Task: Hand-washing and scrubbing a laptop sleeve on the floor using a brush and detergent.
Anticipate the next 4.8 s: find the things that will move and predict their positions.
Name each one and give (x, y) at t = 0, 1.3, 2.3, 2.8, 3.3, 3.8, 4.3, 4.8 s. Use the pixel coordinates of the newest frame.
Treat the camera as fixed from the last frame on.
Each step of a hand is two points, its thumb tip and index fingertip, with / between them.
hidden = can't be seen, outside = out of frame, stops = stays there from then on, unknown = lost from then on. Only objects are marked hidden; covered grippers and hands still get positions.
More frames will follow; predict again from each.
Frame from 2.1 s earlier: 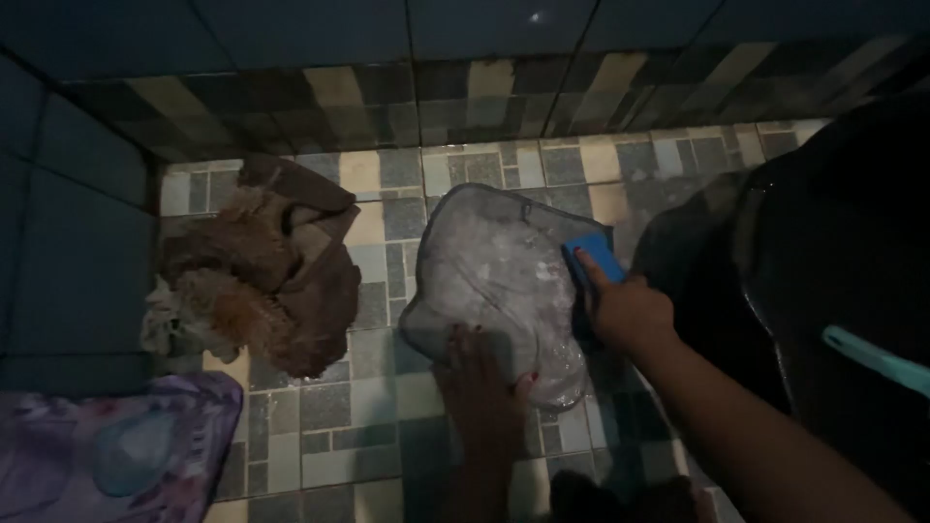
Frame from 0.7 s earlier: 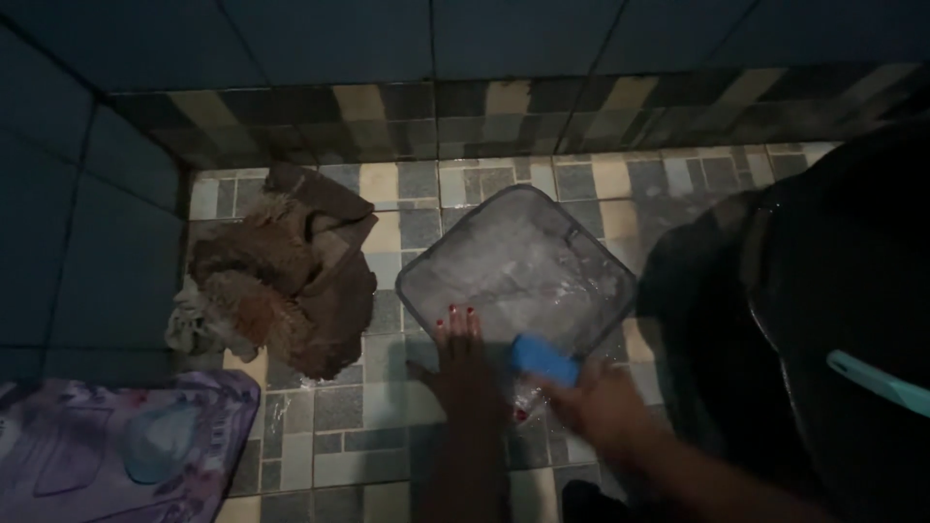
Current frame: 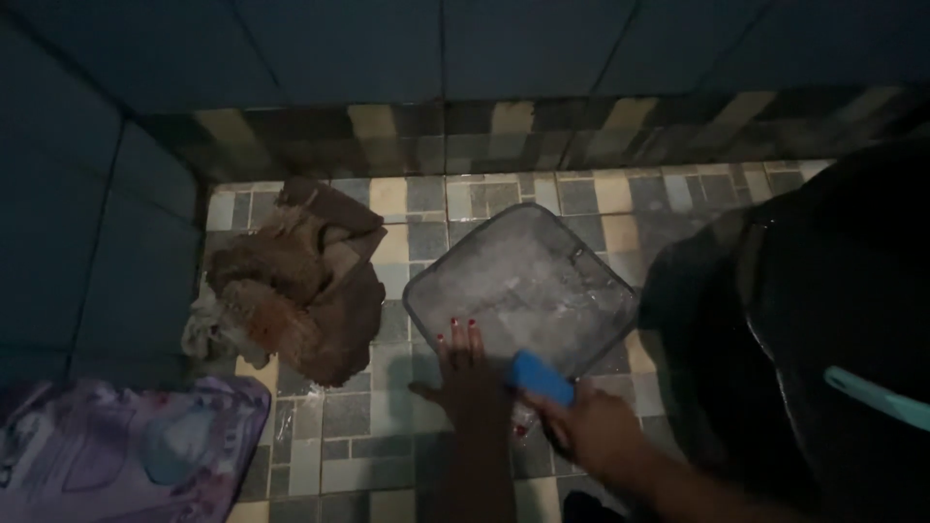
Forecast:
blue scrub brush: (542, 381) (636, 346) (573, 376) (636, 325) (587, 362) (573, 366) (637, 322) (584, 367)
left hand: (490, 370)/(471, 323) (471, 388)/(457, 332) (498, 367)/(465, 319) (527, 404)/(465, 323) (534, 407)/(470, 328) (509, 380)/(466, 322) (533, 397)/(469, 323) (511, 374)/(467, 318)
right hand: (568, 412)/(548, 373) (631, 390)/(623, 345) (591, 434)/(564, 394) (626, 369)/(630, 316) (603, 398)/(592, 348) (587, 415)/(576, 386) (622, 368)/(613, 328) (608, 399)/(614, 367)

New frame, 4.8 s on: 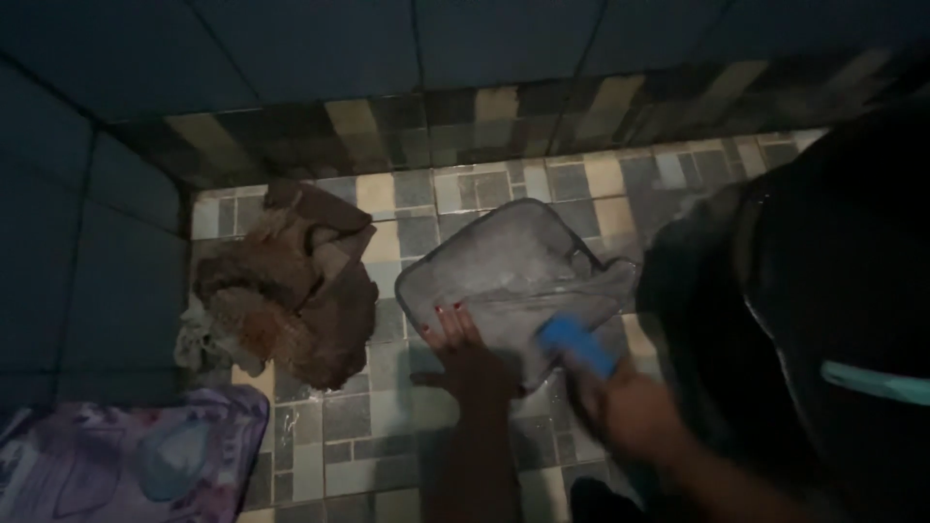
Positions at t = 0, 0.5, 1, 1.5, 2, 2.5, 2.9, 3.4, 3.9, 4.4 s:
gray fabric laptop sleeve with dark trim: (513, 293) (501, 283) (496, 291) (486, 297) (522, 289) (521, 292) (524, 292) (515, 302) (521, 299) (509, 297)
blue scrub brush: (578, 346) (605, 315) (619, 295) (599, 303) (617, 271) (555, 339) (568, 345) (629, 285) (544, 325) (582, 259)
left hand: (505, 358)/(456, 305) (470, 327)/(446, 293) (488, 362)/(445, 308) (437, 311)/(436, 289) (467, 329)/(438, 280) (537, 396)/(471, 321) (518, 375)/(474, 322) (504, 377)/(465, 322) (517, 397)/(463, 322) (486, 353)/(466, 320)
right hand: (603, 376)/(608, 343) (599, 374)/(579, 331) (618, 326)/(631, 280) (593, 352)/(593, 301) (611, 298)/(618, 253) (567, 382)/(544, 349) (579, 386)/(548, 363) (610, 330)/(597, 291) (579, 355)/(546, 328) (582, 326)/(547, 300)

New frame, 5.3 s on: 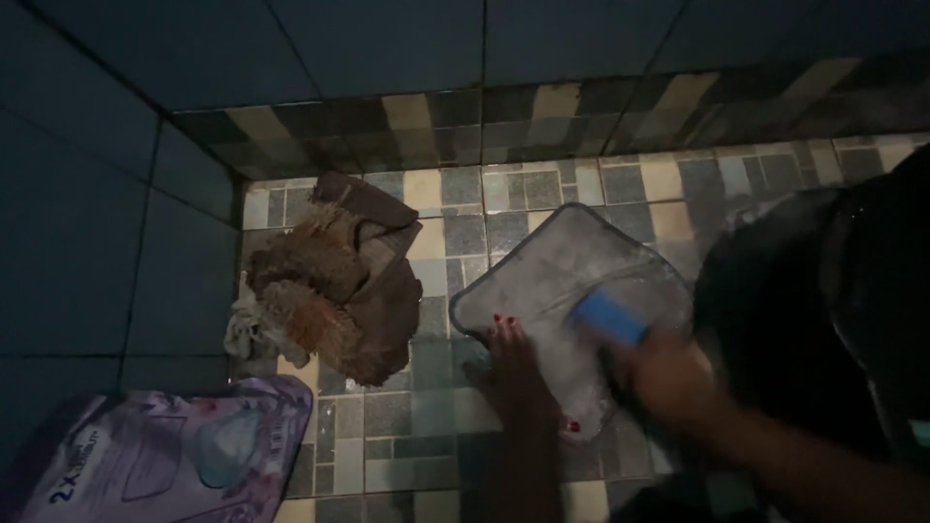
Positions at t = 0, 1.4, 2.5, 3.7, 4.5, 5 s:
gray fabric laptop sleeve with dark trim: (570, 308) (553, 313) (559, 319) (574, 325) (561, 284) (558, 292)
blue scrub brush: (610, 318) (637, 257) (617, 257) (687, 349) (639, 305) (613, 317)
left hand: (537, 372)/(510, 326) (539, 398)/(507, 341) (495, 353)/(476, 329) (579, 432)/(566, 356) (570, 407)/(536, 319) (553, 372)/(535, 327)
right hand: (634, 359)/(610, 317) (611, 302)/(601, 281) (593, 309)/(582, 268) (697, 384)/(674, 339) (632, 353)/(616, 308) (620, 368)/(604, 319)

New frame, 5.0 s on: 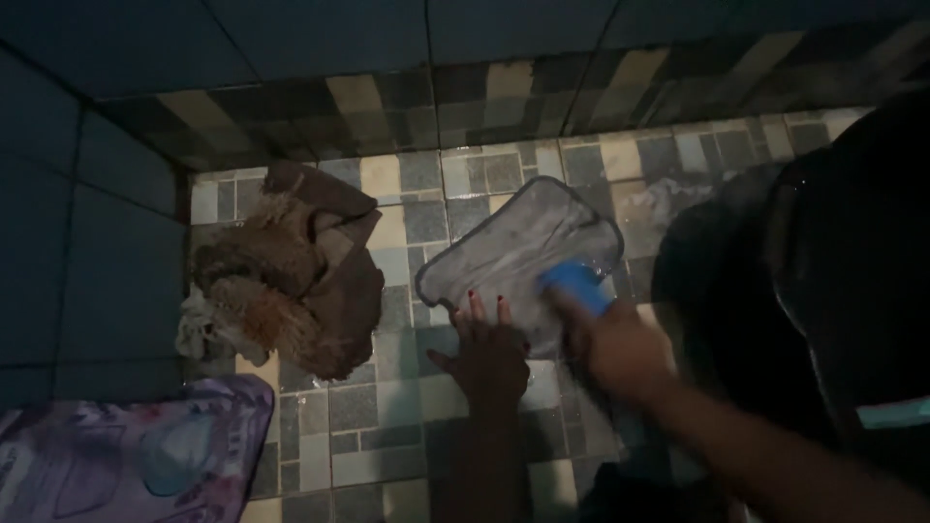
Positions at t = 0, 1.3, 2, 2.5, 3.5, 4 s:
blue scrub brush: (577, 288) (640, 254) (621, 266) (633, 260) (596, 259) (642, 232)
left hand: (520, 345)/(501, 301) (517, 325)/(493, 287) (521, 324)/(494, 280) (515, 323)/(491, 283) (516, 334)/(484, 283) (501, 324)/(475, 288)
right hand: (584, 338)/(568, 291) (588, 331)/(578, 287) (582, 353)/(555, 315) (627, 309)/(610, 272) (577, 319)/(561, 280) (614, 281)/(605, 236)

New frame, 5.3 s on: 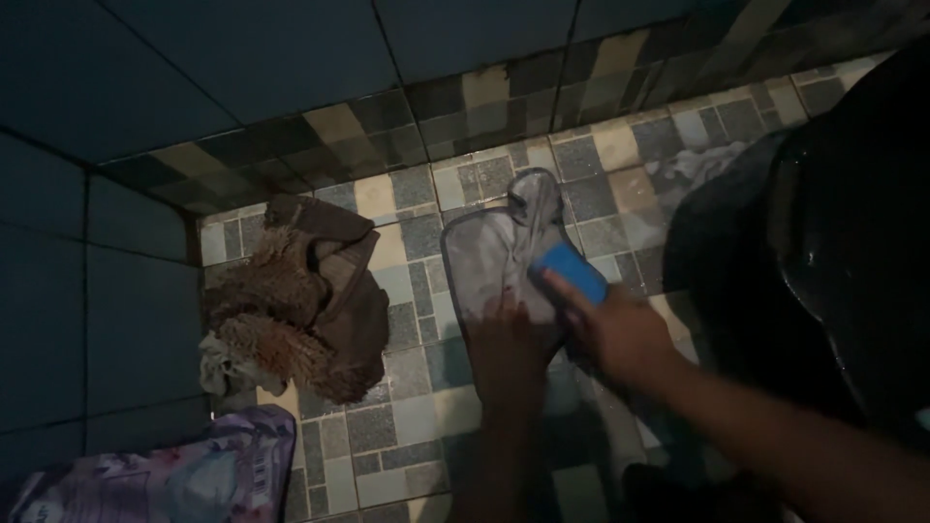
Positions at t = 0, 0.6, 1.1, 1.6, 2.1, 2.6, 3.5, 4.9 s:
gray fabric laptop sleeve with dark trim: (511, 269) (530, 273) (519, 268) (517, 271) (518, 267) (516, 268) (517, 258) (525, 260)
blue scrub brush: (571, 273) (573, 342) (625, 279) (586, 317) (626, 300) (630, 280) (598, 306) (592, 285)
left hand: (525, 332)/(515, 329) (535, 360)/(512, 310) (532, 354)/(508, 305) (528, 348)/(507, 301) (535, 345)/(507, 303) (532, 346)/(508, 300) (532, 338)/(504, 293) (507, 316)/(501, 281)
right hand: (572, 327)/(554, 274) (605, 349)/(583, 316) (613, 332)/(591, 291) (603, 367)/(584, 324) (622, 363)/(600, 316) (613, 366)/(590, 330) (589, 379)/(561, 336) (606, 324)/(593, 283)

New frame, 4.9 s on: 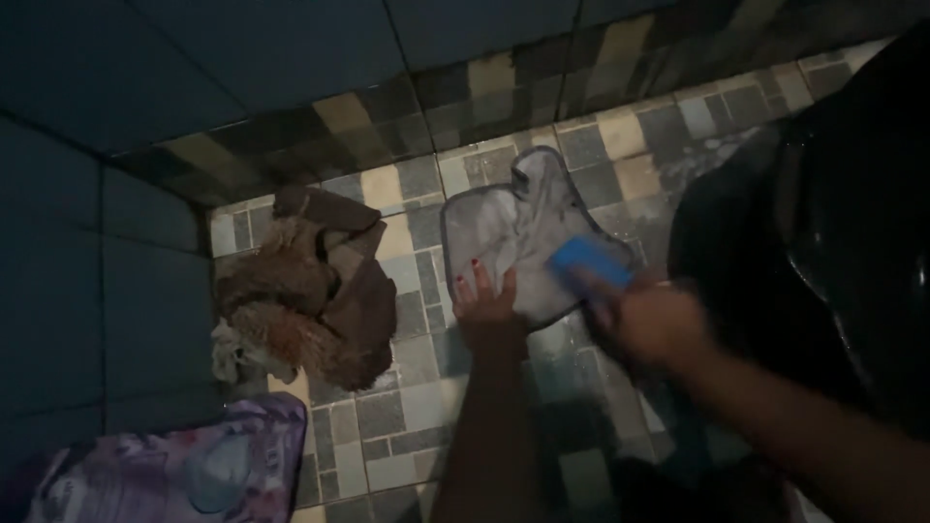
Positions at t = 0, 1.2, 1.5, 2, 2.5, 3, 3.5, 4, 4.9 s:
gray fabric laptop sleeve with dark trim: (525, 243) (506, 237) (489, 243) (493, 253) stops
blue scrub brush: (591, 266) (616, 228) (554, 235) (563, 272) (566, 253) (568, 272) (541, 323) (597, 231) (557, 287)
left hand: (508, 299)/(502, 264) (468, 289)/(479, 273) (514, 305)/(448, 279) (485, 319)/(447, 262) (537, 344)/(476, 274) (530, 356)/(471, 276) (527, 346)/(469, 274) (522, 358)/(465, 267) (519, 329)/(465, 266)
right hand: (605, 304)/(593, 264) (614, 276)/(619, 212) (561, 271)/(537, 230) (568, 312)/(562, 253) (578, 288)/(575, 226) (570, 319)/(548, 285) (571, 328)/(549, 305) (587, 290)/(580, 253) (579, 323)/(550, 287)

